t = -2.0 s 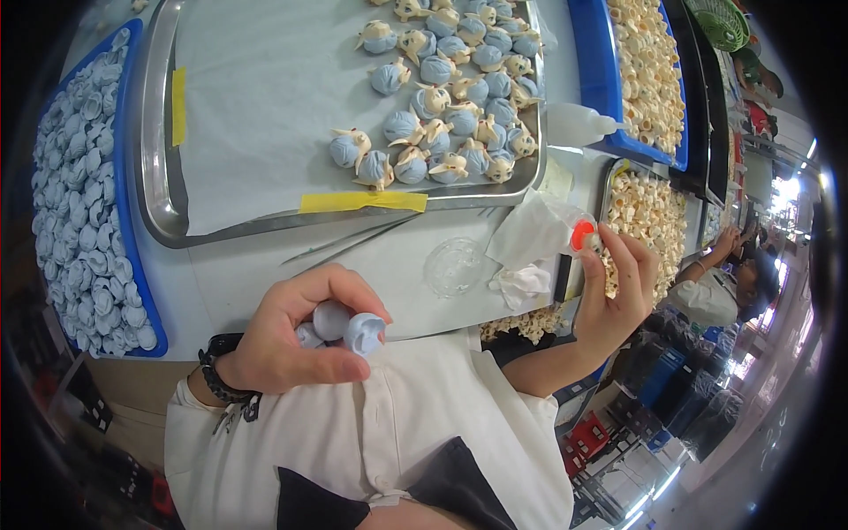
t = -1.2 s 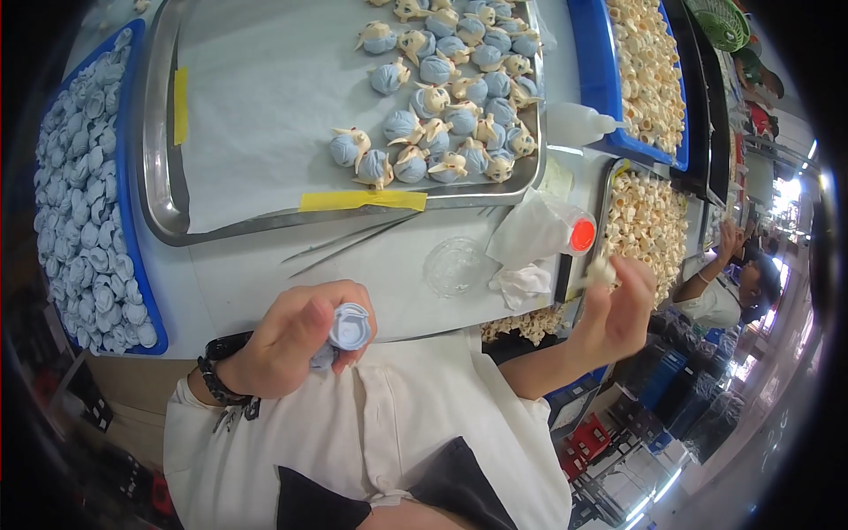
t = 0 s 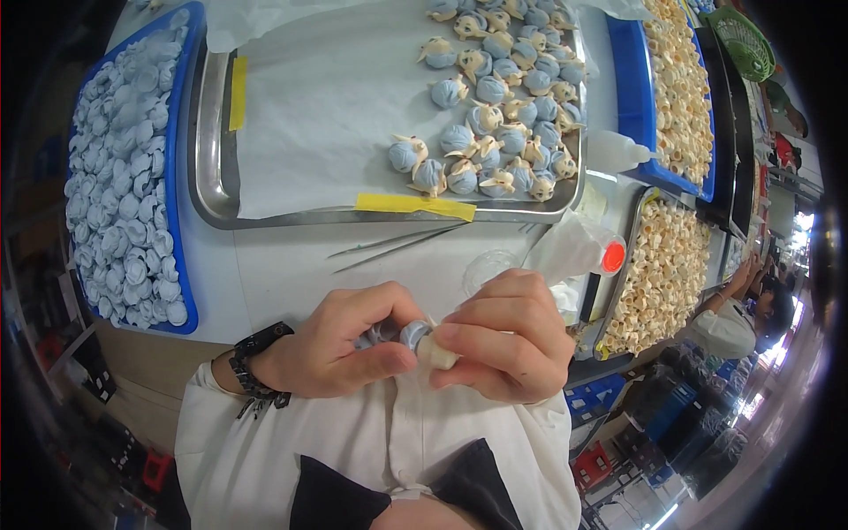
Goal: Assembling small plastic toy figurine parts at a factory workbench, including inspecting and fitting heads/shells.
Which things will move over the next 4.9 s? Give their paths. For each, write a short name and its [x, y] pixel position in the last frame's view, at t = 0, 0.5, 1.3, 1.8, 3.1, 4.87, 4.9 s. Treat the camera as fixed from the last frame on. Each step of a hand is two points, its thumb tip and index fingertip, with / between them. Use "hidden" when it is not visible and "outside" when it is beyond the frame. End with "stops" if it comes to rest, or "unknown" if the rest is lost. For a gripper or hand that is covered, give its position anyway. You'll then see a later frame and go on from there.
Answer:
cream doll head: [436, 351] [443, 360] [411, 339] [405, 326] [373, 152] stops
light blue hair shell: [415, 335] [414, 346] [396, 324] [388, 332] [371, 165] stops
bunch of light blue hair shells: [375, 334] hidden hidden hidden [342, 335] [304, 337] [307, 335]
left hand: [414, 363]/[415, 333] [404, 367]/[420, 342] [399, 331]/[399, 346] [356, 346]/[376, 345] [329, 310]/[376, 264] [292, 319]/[297, 300] [292, 317]/[299, 299]
right hand: [426, 377]/[445, 328] [430, 381]/[454, 339] [401, 343]/[416, 293] [376, 350]/[391, 287] [457, 394]/[530, 395] [495, 439]/[501, 431] [511, 444]/[519, 437]

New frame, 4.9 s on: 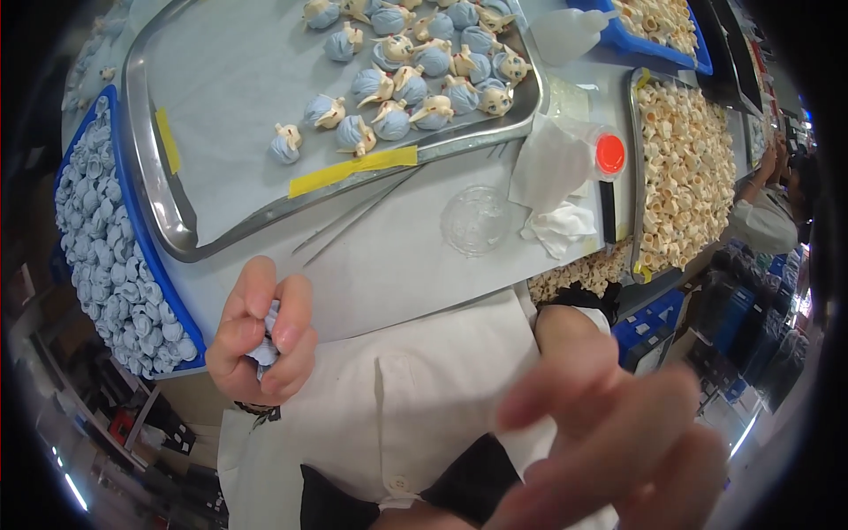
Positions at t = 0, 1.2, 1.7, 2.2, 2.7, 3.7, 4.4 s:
metal tweezers: [355, 215] [355, 215] [355, 215] hidden hidden [616, 206] [624, 206]
bunch of light blue hair shells: [268, 339] [231, 352] [196, 337] [145, 391] [112, 366] [173, 292] [177, 290]
left hand: [248, 325]/[251, 306] [202, 367]/[226, 323] [155, 337]/[156, 300] [131, 413]/[119, 391] [105, 388]/[88, 339] [149, 294]/[161, 267] [156, 295]/[165, 270]
right hand: [511, 430]/[502, 429] [471, 423]/[455, 438] [394, 276]/[364, 231] [327, 266]/[334, 257] [545, 315]/[551, 270] [634, 227]/[636, 199] [639, 239]/[645, 192]

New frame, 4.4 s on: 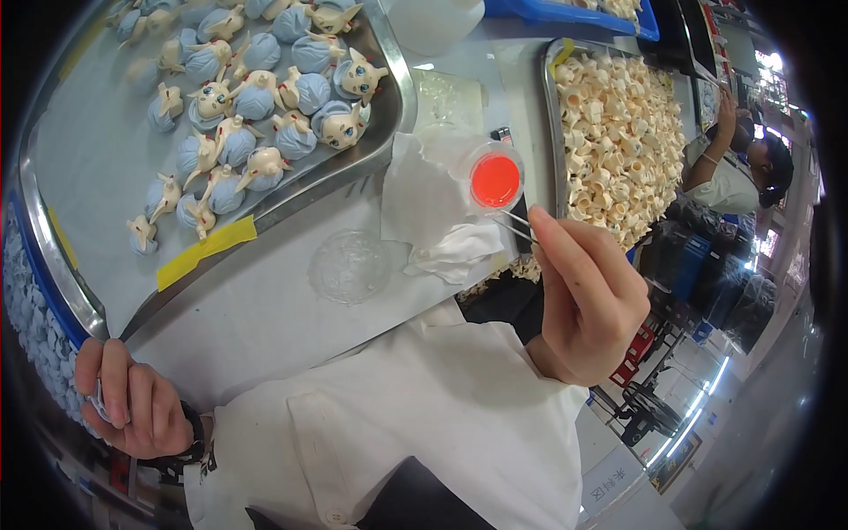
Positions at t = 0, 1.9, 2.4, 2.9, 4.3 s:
metal tweezers: [521, 227] [506, 228] [496, 228] [509, 239] [490, 232]
bunch of light blue hair shells: [103, 397] [107, 391] [104, 392] [105, 392] [119, 376]
left hand: [91, 409]/[90, 381] [93, 396]/[96, 370] [89, 397]/[92, 373] [90, 397]/[92, 373] [94, 337]/[115, 356]
right hand: [547, 258]/[546, 213] [531, 253]/[529, 214] [528, 261]/[523, 218] [539, 261]/[536, 227] [515, 247]/[518, 217]

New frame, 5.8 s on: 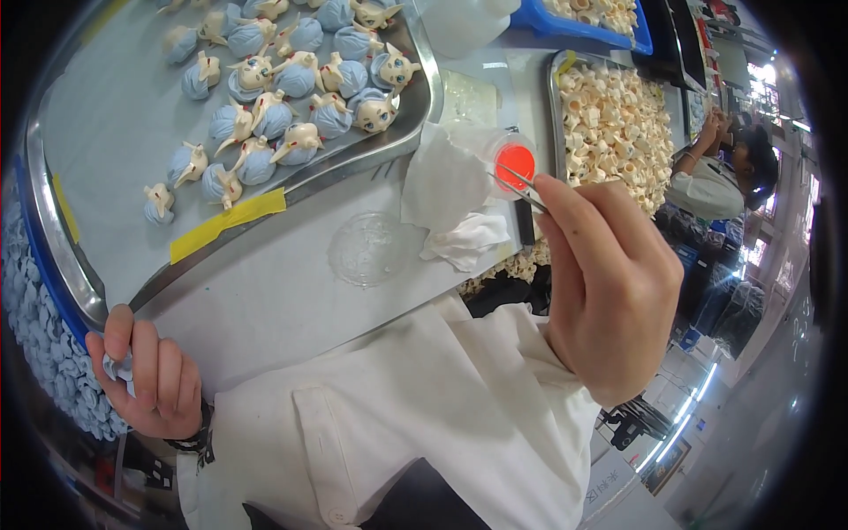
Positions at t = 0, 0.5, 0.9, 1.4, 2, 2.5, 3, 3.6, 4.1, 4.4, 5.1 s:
metal tweezers: [527, 193] [536, 183] [529, 185] [533, 190] [543, 178] [377, 312] [288, 384] [302, 363] [302, 364] [319, 355] [317, 367]
bunch of light blue hair shells: [119, 371] [118, 367] [118, 365] [120, 366] [124, 367] [177, 405] [209, 407] [198, 395] [207, 393] [194, 393] [203, 396]
right hand: [560, 220]/[559, 190] [576, 212]/[572, 190] [569, 211]/[564, 189] [568, 215]/[566, 188] [573, 203]/[573, 173] [444, 336]/[412, 284] [358, 346]/[319, 363] [374, 351]/[320, 333] [381, 349]/[320, 331] [383, 329]/[329, 322] [373, 325]/[338, 330]

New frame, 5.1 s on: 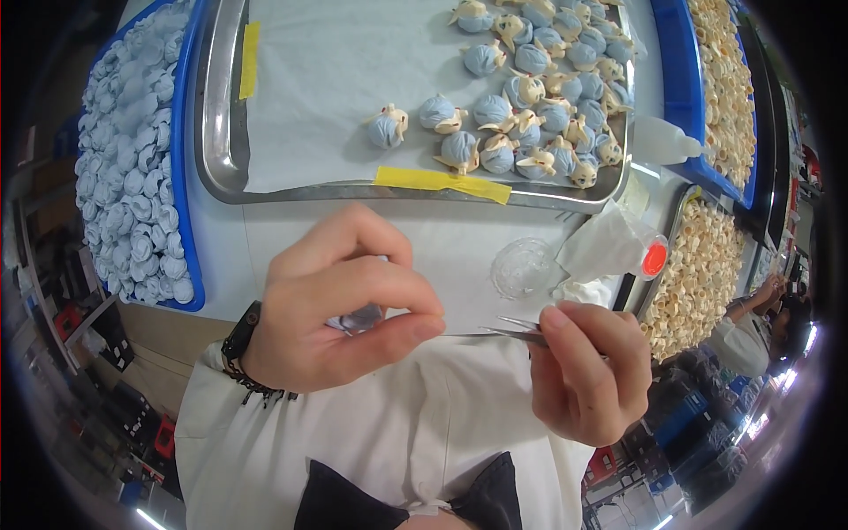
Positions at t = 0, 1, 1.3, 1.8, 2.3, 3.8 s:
metal tweezers: [525, 331] [475, 315] [383, 297] [387, 246] stops
light blue hair shell: hidden hidden hidden hidden [409, 376] [381, 307]
bunch of light blue hair shells: [358, 317] [205, 377] [200, 375] [248, 433] [363, 366] [344, 320]
left hand: [430, 327]/[419, 303] [252, 384]/[232, 357] [214, 405]/[198, 367] [218, 442]/[279, 448] [374, 393]/[428, 334] [342, 304]/[391, 278]
right hand: [543, 322]/[552, 310] [485, 331]/[500, 321] [415, 322]/[417, 311] [695, 380]/[691, 375] [677, 372]/[690, 368] [647, 272]/[671, 263]

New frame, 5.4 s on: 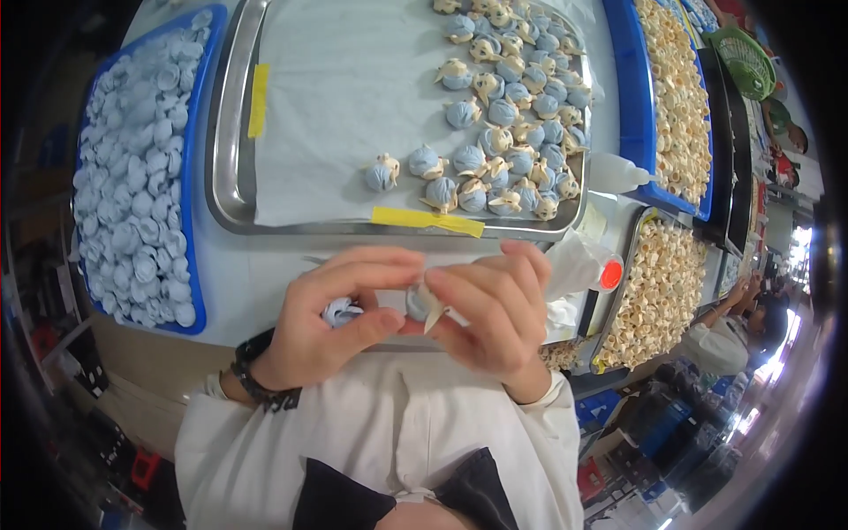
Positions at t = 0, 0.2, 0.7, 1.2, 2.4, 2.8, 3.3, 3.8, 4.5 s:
cream doll head: [432, 302] [448, 223] [414, 136] stops
light blue hair shell: [416, 303] [403, 226] [423, 124] stops
bunch of light blue hair shells: [342, 313] [295, 294] [376, 307] [372, 323] [375, 314] [342, 286] hidden hidden [394, 332]
cream doll head: hidden hidden hidden hidden hidden [453, 320] [419, 333] [385, 345] [628, 294]
left hand: [388, 308]/[400, 282] [285, 302]/[295, 230] [377, 330]/[413, 270] [373, 352]/[405, 290] [397, 335]/[386, 319] [330, 302]/[365, 266] [362, 416]/[406, 367] [381, 365]/[393, 333] [391, 339]/[428, 281]
right hand: [419, 312]/[440, 271] [401, 249]/[427, 215] [653, 332]/[670, 325] [665, 325]/[673, 322] [418, 343]/[424, 323] [469, 342]/[490, 302] [404, 405]/[407, 391] [408, 368]/[420, 342] [624, 305]/[641, 285]

